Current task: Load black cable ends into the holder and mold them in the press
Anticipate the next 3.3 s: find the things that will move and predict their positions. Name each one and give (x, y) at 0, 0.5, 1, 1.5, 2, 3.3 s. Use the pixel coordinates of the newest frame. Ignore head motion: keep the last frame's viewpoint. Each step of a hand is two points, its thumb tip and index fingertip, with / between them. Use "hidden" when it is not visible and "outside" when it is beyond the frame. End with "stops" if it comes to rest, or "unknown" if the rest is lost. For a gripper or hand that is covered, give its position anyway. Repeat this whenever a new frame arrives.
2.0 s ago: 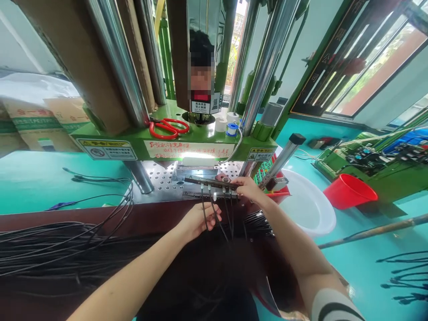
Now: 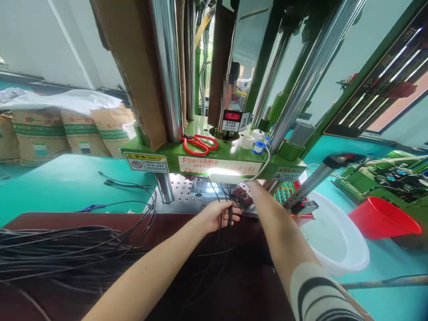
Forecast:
small bunch of black cables: (225, 212) (221, 209) (223, 204) (222, 204) (221, 205) (220, 208)
left hand: (233, 202)/(237, 205) (226, 197)/(229, 199) (206, 185)/(205, 182) (202, 184)/(202, 184) (209, 182)/(208, 182) (217, 182)/(217, 183)

